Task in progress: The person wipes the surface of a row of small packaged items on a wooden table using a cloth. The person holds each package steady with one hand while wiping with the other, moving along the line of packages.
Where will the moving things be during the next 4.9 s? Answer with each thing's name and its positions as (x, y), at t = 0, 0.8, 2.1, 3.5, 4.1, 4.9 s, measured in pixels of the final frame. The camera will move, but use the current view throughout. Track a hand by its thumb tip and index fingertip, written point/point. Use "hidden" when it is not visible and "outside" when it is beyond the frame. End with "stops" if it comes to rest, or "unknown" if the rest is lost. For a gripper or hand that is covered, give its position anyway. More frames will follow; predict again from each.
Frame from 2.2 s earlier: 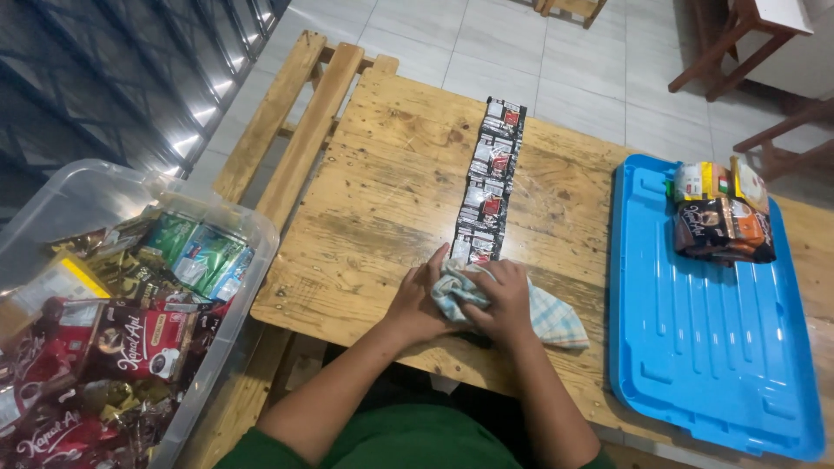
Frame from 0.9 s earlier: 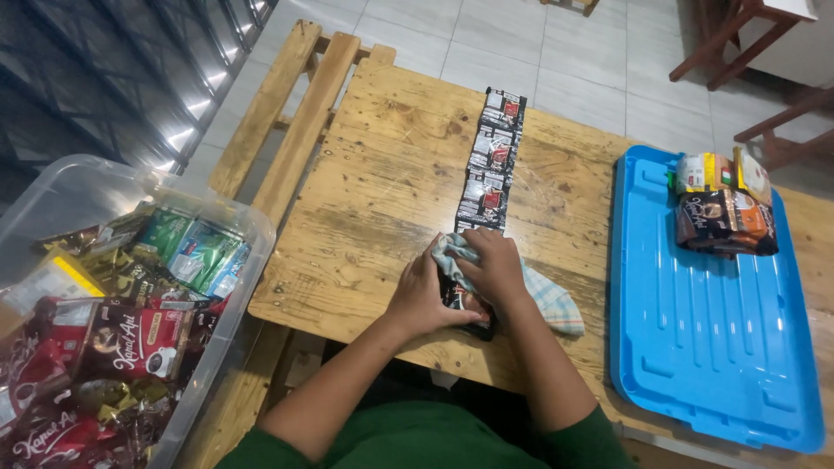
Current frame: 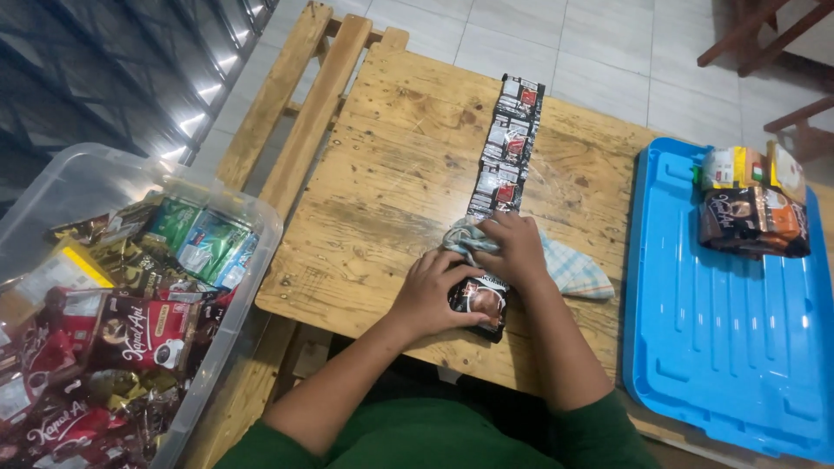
pale blue checked cloth: (534, 257) (529, 237) (572, 279) (580, 278) (580, 278) (588, 266)
left hand: (482, 323)/(481, 276) (482, 321)/(479, 273) (485, 313)/(481, 274) (481, 315)/(476, 260) (488, 295)/(467, 278) (482, 270)/(474, 222)
right hand: (472, 254)/(478, 233) (471, 221)/(481, 204) (537, 243)/(552, 219) (498, 292)/(501, 268) (499, 292)/(506, 288) (554, 260)/(571, 227)

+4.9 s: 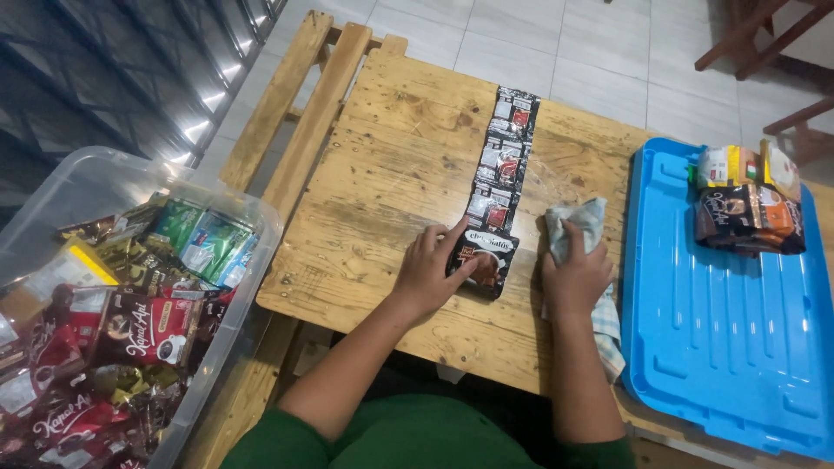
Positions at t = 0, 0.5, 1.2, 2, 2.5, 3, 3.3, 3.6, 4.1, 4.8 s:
pale blue checked cloth: (582, 261) (505, 252) (495, 242) (489, 241) (495, 230) (508, 243) (505, 264) (491, 268) (483, 230) (497, 258)
left hand: (476, 263)/(468, 218) (469, 250)/(459, 237) (470, 266)/(463, 248) (474, 271)/(462, 251) (478, 274)/(475, 271) (487, 290)/(471, 272) (484, 295)/(468, 279) (485, 295)/(458, 256) (480, 290)/(467, 248) (463, 271)/(461, 261)
right hand: (549, 256)/(565, 222) (477, 267)/(478, 237) (482, 250)/(481, 230) (473, 250)/(473, 230) (472, 228)/(483, 197) (485, 248)/(498, 227) (479, 281)/(487, 257) (470, 280)/(475, 260) (471, 228)/(473, 209) (478, 257)/(498, 245)

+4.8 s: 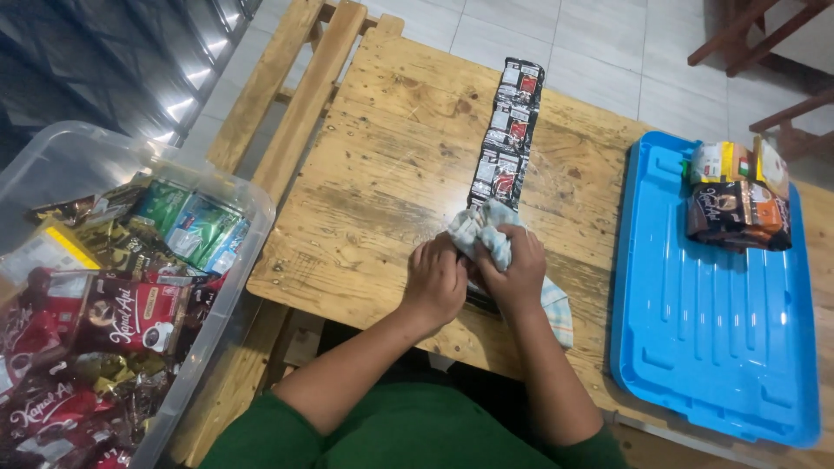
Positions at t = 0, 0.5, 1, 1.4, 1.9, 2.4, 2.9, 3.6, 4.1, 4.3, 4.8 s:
pale blue checked cloth: (498, 248) (494, 230) (501, 211) (527, 231) (515, 256) (502, 229) (506, 207) (500, 204) (491, 215) (489, 201) (484, 214)
left hand: (464, 260)/(461, 250) (466, 261)/(460, 239) (481, 266)/(476, 253) (480, 266)/(481, 246) (479, 270)/(474, 253) (480, 263)/(474, 240) stops
right hand: (478, 246)/(498, 235) (468, 229)/(491, 210) (478, 198)/(502, 188) (500, 221)/(526, 212) (488, 264)/(505, 238) (475, 230)/(494, 213) (481, 202)/(501, 188) (479, 201)/(494, 187) (467, 219)/(482, 203) (468, 200)/(484, 184) (460, 217)/(475, 201)

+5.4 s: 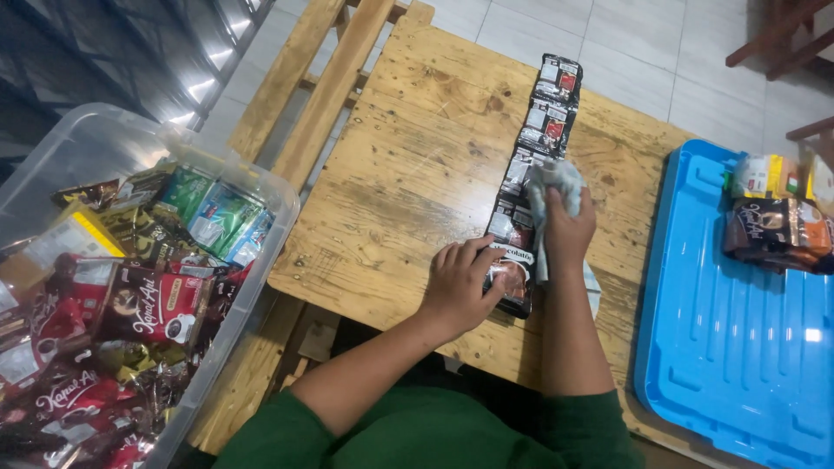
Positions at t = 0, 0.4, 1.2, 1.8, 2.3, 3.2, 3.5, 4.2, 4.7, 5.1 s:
pale blue checked cloth: (556, 208) (546, 271) (522, 229) (533, 255) (542, 248) (547, 247) (544, 290) (537, 246) (520, 224) (526, 233)
left hand: (503, 278)/(503, 254) (501, 275)/(505, 253) (511, 271)/(500, 245) (502, 275)/(499, 246) (520, 296)/(501, 249) (527, 308)/(501, 253) (509, 310)/(500, 258) (526, 302)/(496, 250) (524, 304)/(493, 255) (518, 304)/(488, 254)
right hand: (553, 187)/(562, 187) (530, 276)/(540, 258) (499, 219)/(517, 207) (507, 252)/(523, 240) (524, 237)/(540, 235) (525, 236)/(538, 228) (512, 290)/(527, 272) (511, 242)/(533, 239) (496, 220)/(517, 213) (501, 230)/(521, 225)

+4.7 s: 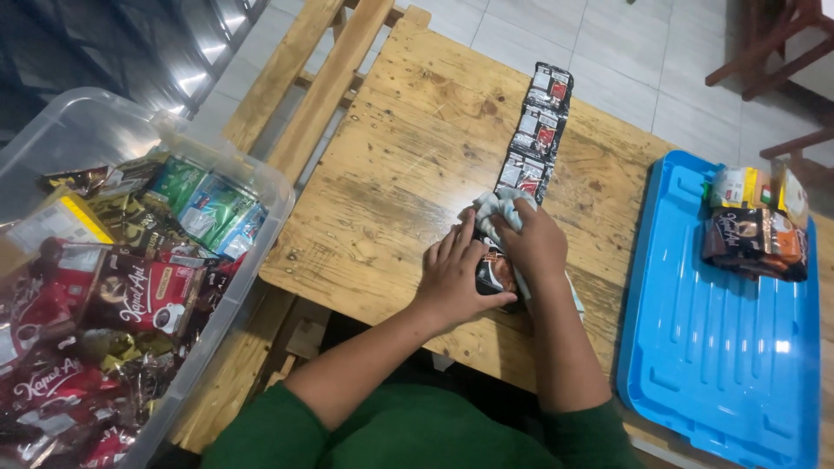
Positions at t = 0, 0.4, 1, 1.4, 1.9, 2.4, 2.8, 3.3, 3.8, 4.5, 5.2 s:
pale blue checked cloth: (511, 225) (517, 234) (504, 233) (514, 221) (513, 258) (514, 224) (525, 260) (531, 241) (549, 268) (538, 233) (526, 222)
left hand: (514, 302)/(484, 254) (508, 302)/(480, 253) (512, 302)/(476, 239) (501, 274)/(481, 253) (495, 266)/(485, 253) (494, 269)/(488, 255) (490, 274)/(485, 258) (505, 274)/(494, 256) (517, 296)/(493, 259) (514, 292)/(493, 261) (512, 290)/(489, 259)
right hand: (488, 221)/(508, 215) (493, 230)/(512, 226) (482, 229)/(503, 221) (489, 214)/(509, 207) (484, 256)/(503, 247) (489, 213)/(508, 207) (503, 262)/(514, 246) (513, 232)/(529, 235) (519, 254)/(531, 250) (513, 218)/(531, 218) (502, 214)/(522, 210)

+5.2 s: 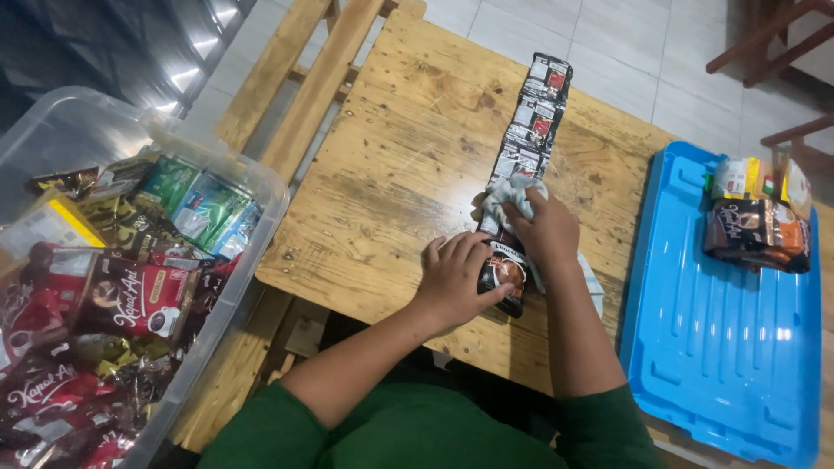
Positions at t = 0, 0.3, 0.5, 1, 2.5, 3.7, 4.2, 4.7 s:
pale blue checked cloth: (526, 218) (515, 213) (498, 223) (507, 206) (544, 220) (543, 231) (545, 228) (557, 235)
right hand: (503, 209)/(523, 205) (496, 214)/(514, 207) (482, 233)/(496, 218) (485, 208)/(503, 196) (520, 208)/(541, 208) (517, 219)/(537, 221) (520, 212)/(539, 213) (533, 213)/(544, 209)

